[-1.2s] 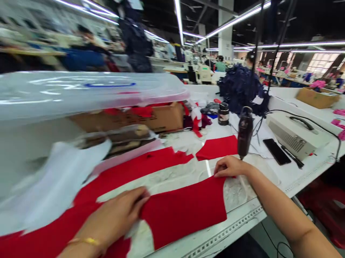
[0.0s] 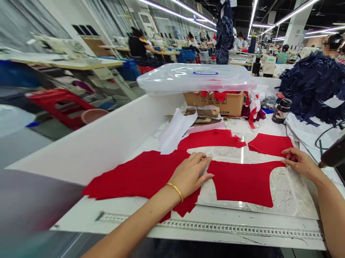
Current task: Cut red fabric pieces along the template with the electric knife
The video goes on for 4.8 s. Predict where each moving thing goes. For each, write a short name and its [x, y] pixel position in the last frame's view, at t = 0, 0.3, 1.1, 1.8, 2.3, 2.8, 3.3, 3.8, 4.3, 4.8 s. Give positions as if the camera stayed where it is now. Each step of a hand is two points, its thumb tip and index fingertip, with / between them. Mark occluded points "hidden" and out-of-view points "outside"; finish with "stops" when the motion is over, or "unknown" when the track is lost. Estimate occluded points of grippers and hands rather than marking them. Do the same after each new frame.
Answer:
sheer red mesh piece: hidden hidden hidden hidden hidden [213, 139] [209, 140] [209, 140] [227, 142] [241, 188]
left hand: [211, 171]/[212, 161] [215, 180]/[215, 166] [203, 154]/[206, 150] [216, 165]/[218, 161] [215, 161]/[218, 157] [239, 150]/[240, 150] [237, 150]/[239, 151] [236, 151]/[239, 151] [229, 145]/[227, 142] [195, 174]/[193, 182]
right hand: [279, 159]/[281, 155] [274, 152]/[275, 151] [247, 142]/[247, 144] [245, 143]/[246, 145] [244, 144]/[244, 148] [243, 148]/[244, 151] [244, 152]/[241, 150] [242, 152]/[239, 152] [250, 139]/[249, 143] [295, 191]/[290, 193]

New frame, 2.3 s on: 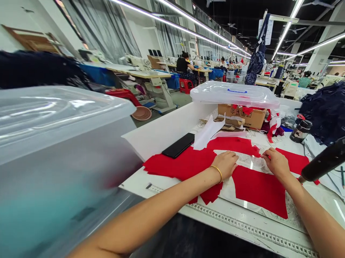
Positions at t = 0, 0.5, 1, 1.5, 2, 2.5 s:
sheer red mesh piece: hidden [236, 145] [233, 145] [233, 145] [249, 149] [263, 186]
left hand: [236, 164]/[238, 161] [258, 159]/[258, 159] [255, 158]/[257, 160] [255, 159]/[257, 160] [249, 153]/[247, 150] [227, 167]/[222, 174]
right hand: [263, 155]/[262, 158] [262, 157]/[262, 161] [262, 161]/[260, 159] [261, 161]/[258, 160] [271, 150]/[270, 153] [313, 199]/[309, 199]

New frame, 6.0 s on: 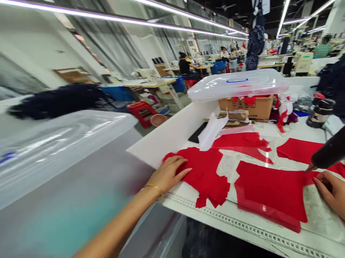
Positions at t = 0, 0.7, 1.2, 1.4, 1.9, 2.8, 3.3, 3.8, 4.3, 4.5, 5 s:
sheer red mesh piece: [270, 199] [271, 196] [271, 197] [272, 197] [271, 196] [270, 188] [275, 189] [273, 179] stops
black electric knife: [330, 152] [330, 152] [330, 152] [330, 152] [330, 152] [330, 152] [330, 152] [330, 152] outside outside outside
left hand: [190, 168]/[188, 162] [245, 168]/[244, 168] [250, 181]/[239, 177] [248, 176]/[237, 176] [249, 177]/[247, 171] [237, 165]/[240, 160] [260, 200]/[266, 180] [270, 203]/[277, 181] [318, 210]/[312, 181] [324, 210]/[317, 182] [324, 213]/[317, 184]
right hand: [312, 180]/[318, 184] [320, 181]/[322, 187] [321, 179]/[323, 183] [322, 178]/[324, 182] [322, 177]/[325, 184] [323, 178]/[324, 182] [323, 178]/[326, 182] outside [330, 154]/[341, 151] [343, 146]/outside outside

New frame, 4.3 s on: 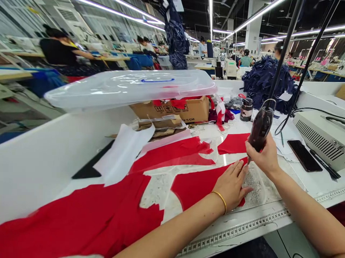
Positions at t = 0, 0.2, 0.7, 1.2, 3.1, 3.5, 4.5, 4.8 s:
black electric knife: [260, 130] [268, 124] [273, 126] [273, 127] hidden [247, 172] [176, 185] [192, 184]
left hand: [252, 188]/[247, 167] [256, 186]/[251, 166] [255, 189]/[251, 167] [253, 189]/[249, 168] [229, 223]/[231, 194] [171, 212]/[198, 191] [173, 218]/[195, 200] [171, 218]/[192, 202]
right hand: [246, 143]/[252, 138] [253, 134]/[259, 129] [256, 129]/[267, 126] [256, 130]/[267, 128] unknown

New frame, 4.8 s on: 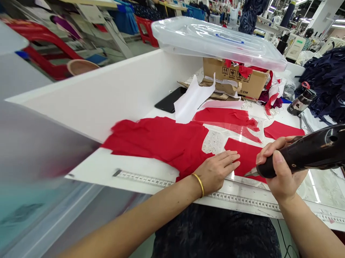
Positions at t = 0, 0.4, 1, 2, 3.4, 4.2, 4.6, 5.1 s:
black electric knife: [305, 153] [312, 158] [327, 167] [314, 140] [265, 110] [270, 122] [282, 133] [286, 137]
left hand: [223, 168]/[240, 164] [221, 165]/[239, 162] [222, 165]/[240, 160] [223, 168]/[238, 162] [223, 171]/[236, 164] [226, 177]/[237, 177] [220, 164]/[230, 165] [220, 162]/[230, 165]
right hand: [271, 151]/[281, 142] [278, 155]/[288, 148] [301, 160]/[312, 153] [285, 138]/[291, 136] [236, 116]/[241, 118] [243, 125]/[243, 132] [252, 137]/[259, 129] [255, 141]/[263, 132]

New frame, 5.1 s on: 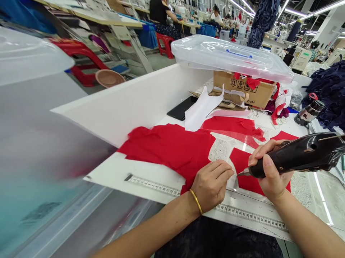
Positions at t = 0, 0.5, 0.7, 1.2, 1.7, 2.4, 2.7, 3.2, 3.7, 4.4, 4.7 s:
black electric knife: [296, 153] [299, 153] [302, 139] [294, 125] [290, 125] [307, 134] [324, 139] [342, 142] [343, 144] outside outside
left hand: [227, 172]/[237, 176] [229, 174]/[239, 176] [235, 179]/[243, 178] [239, 180]/[242, 171] [238, 179]/[242, 171] [249, 183]/[253, 177] [267, 184]/[272, 181] [279, 183]/[282, 178] [279, 185]/[282, 179] [277, 183]/[281, 177] [277, 184]/[281, 176]
right hand: [264, 156]/[272, 146] [269, 153]/[276, 145] [273, 139]/[280, 136] [272, 124]/[279, 125] [269, 124]/[274, 126] [286, 131]/[290, 131] [302, 134]/[305, 137] [316, 137]/[321, 140] [316, 139]/[311, 145] [327, 141]/[330, 146] [336, 138]/outside

